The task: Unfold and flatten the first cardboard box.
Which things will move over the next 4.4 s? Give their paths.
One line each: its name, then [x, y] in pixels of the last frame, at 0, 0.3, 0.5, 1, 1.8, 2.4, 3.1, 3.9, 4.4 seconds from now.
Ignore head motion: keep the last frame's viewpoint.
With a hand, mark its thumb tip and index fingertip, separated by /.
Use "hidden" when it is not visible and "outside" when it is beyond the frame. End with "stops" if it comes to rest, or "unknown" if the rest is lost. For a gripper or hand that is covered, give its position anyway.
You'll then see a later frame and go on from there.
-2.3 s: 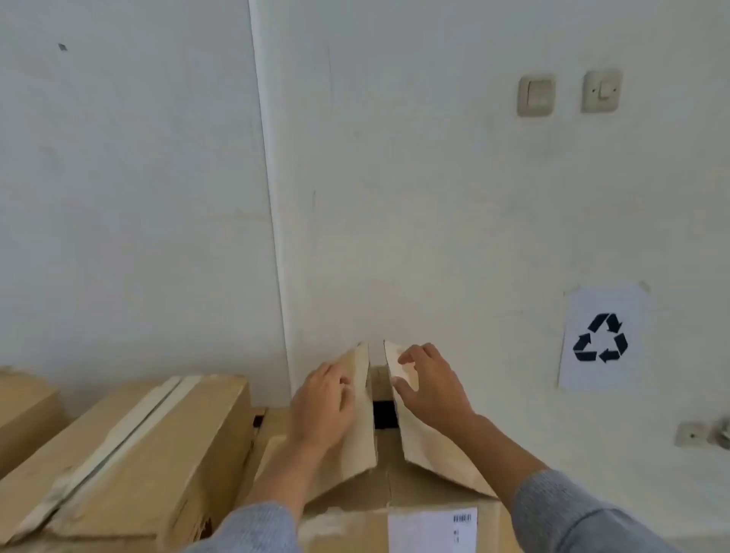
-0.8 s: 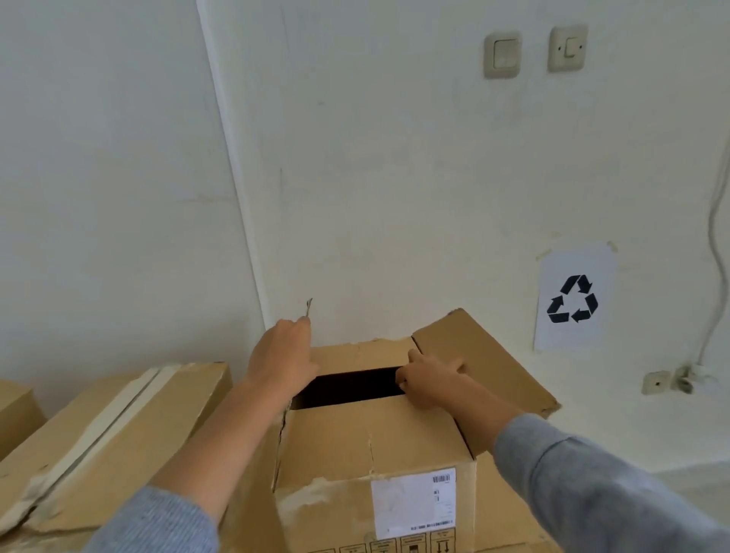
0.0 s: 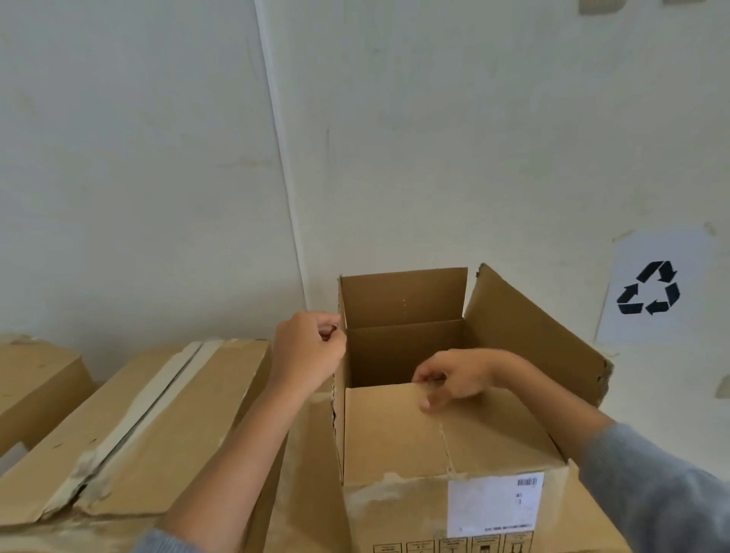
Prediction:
cardboard box with shipping label and white sticker: [439, 428] [453, 417] [454, 407] [439, 358] [447, 389] [453, 461] [488, 511] [492, 516] [490, 521]
left hand: [337, 324]/[340, 306] [340, 309]/[347, 321] [405, 348]/[353, 297] [383, 263]/[381, 252] [301, 331]/[308, 330] [342, 431]/[311, 399] [412, 468]/[401, 436] [410, 479]/[376, 442] [403, 489]/[355, 484]
right hand: [420, 399]/[410, 387] [435, 333]/[427, 313] [436, 300]/[428, 274] [437, 232]/[440, 189] [467, 363]/[468, 342] [476, 458]/[489, 426] [531, 510]/[506, 458] [545, 469]/[531, 432] [562, 467]/[566, 447]

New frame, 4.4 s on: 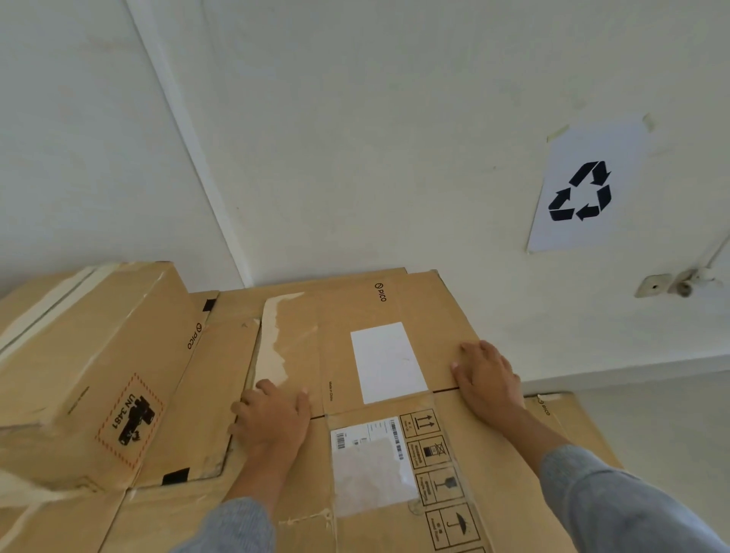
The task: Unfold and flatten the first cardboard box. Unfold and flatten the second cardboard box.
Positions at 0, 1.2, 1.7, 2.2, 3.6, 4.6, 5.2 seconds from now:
cardboard box with shipping label and white sticker: [382, 410] [494, 373] [640, 390] [593, 476] [570, 493] [565, 422] [565, 422]
left hand: [303, 390]/[260, 390] [406, 317]/[390, 300] [562, 343]/[541, 326] [534, 448]/[522, 432] [530, 491]/[507, 488] [516, 278]/[505, 281] [215, 266]/[224, 276]
right hand: [453, 362]/[464, 345] [625, 326]/[634, 314] outside [667, 451]/[657, 449] [634, 512]/[647, 495] [624, 273]/[609, 270] [363, 284]/[355, 280]

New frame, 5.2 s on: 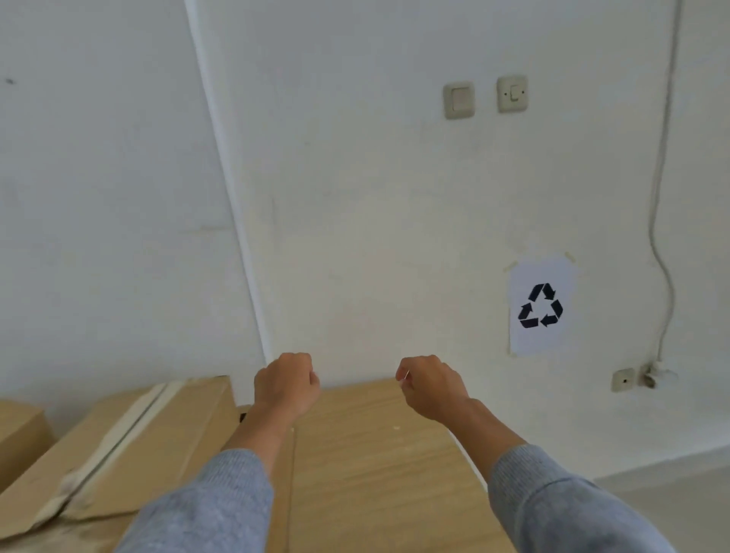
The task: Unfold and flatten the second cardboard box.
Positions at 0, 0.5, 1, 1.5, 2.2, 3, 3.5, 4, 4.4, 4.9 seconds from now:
cardboard box with red-bordered battery warning mark: [131, 468] [131, 468] [226, 484] [248, 486] [266, 482] [277, 463] [278, 421] [248, 410] [278, 390] [285, 487]
left hand: [304, 367]/[305, 375] [129, 449]/[153, 440] [88, 483]/[66, 463] outside/[17, 395] outside/[15, 389] outside [23, 390]/outside outside outside [25, 465]/[9, 459]
right hand: [405, 374]/[397, 373] [262, 422]/[257, 422] [145, 438]/[140, 441] [84, 435]/[112, 422] [195, 394]/[194, 373] [99, 413]/[90, 389] [96, 334]/[82, 309] [116, 351]/[105, 345] [177, 350]/[173, 343] [190, 483]/[221, 457]

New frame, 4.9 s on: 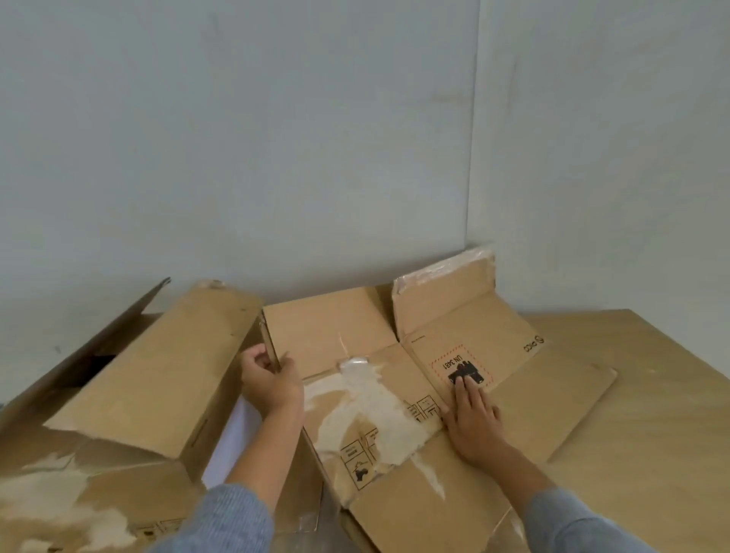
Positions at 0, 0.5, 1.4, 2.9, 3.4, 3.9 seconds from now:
cardboard box with red-bordered battery warning mark: [428, 399] [448, 442] [526, 492] [558, 538] [568, 549] [649, 526]
left hand: [288, 359]/[269, 350] [349, 425]/[329, 391] [460, 428]/[450, 401] [420, 474]/[366, 468] [390, 461]/[367, 448] [447, 411]/[423, 400]
right hand: [442, 399]/[458, 375] [480, 435]/[491, 402] [560, 495]/[538, 437] [626, 468]/[654, 454] [650, 476]/[671, 462] [723, 435]/outside

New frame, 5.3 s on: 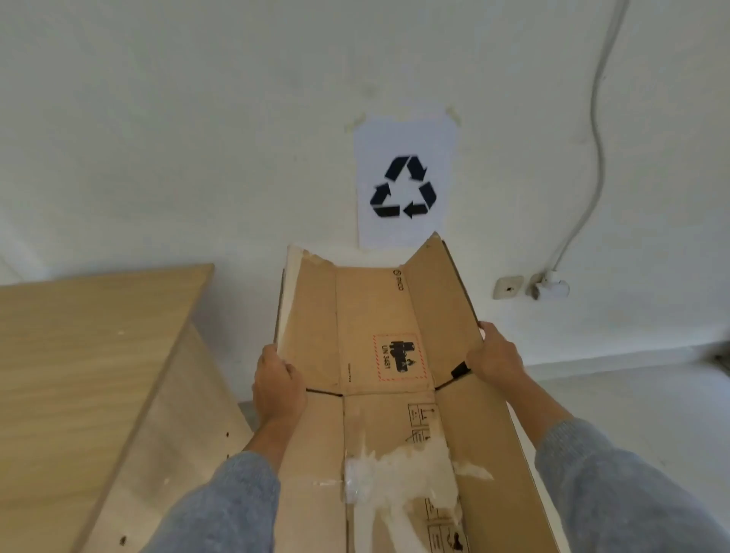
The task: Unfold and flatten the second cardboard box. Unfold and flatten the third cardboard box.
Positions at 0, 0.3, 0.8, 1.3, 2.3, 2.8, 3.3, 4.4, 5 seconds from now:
cardboard box with red-bordered battery warning mark: [390, 405] [406, 445] [415, 478] [427, 482] [406, 437] [406, 437] [406, 437] hidden hidden
left hand: [280, 363]/[277, 350] [338, 426]/[331, 413] [357, 481]/[355, 465] [370, 489]/[364, 486] [366, 431]/[362, 423] [313, 269]/[314, 275] outside outside outside
right hand: [472, 348]/[476, 321] [465, 405]/[473, 380] [467, 476]/[470, 463] [466, 516]/[490, 496] [468, 433]/[473, 413] [416, 306]/[418, 295] [44, 403]/[78, 386] outside outside

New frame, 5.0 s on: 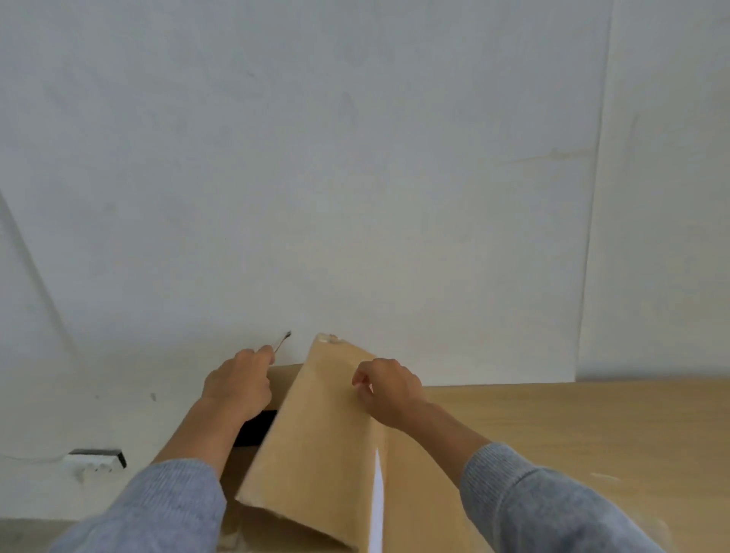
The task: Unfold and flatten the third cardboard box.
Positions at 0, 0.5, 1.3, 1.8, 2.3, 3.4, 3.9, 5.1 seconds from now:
cardboard box with blank white sticker and torn patch: [302, 456] [233, 474] [250, 456] [236, 451] [167, 485] [121, 417] [332, 492] outside
left hand: [264, 369]/[273, 351] [212, 343]/[217, 323] [192, 341]/[200, 338] [193, 338]/[201, 334] [130, 342]/[178, 355] [102, 239]/[67, 241] [232, 388]/[218, 391] outside/[338, 552]
right hand: [362, 379]/[355, 382] [285, 379]/[294, 368] [362, 361]/[352, 331] [294, 418]/[288, 419] [267, 357]/[267, 345] [325, 300]/[304, 283] [419, 431]/[424, 420] [415, 537]/[444, 493]

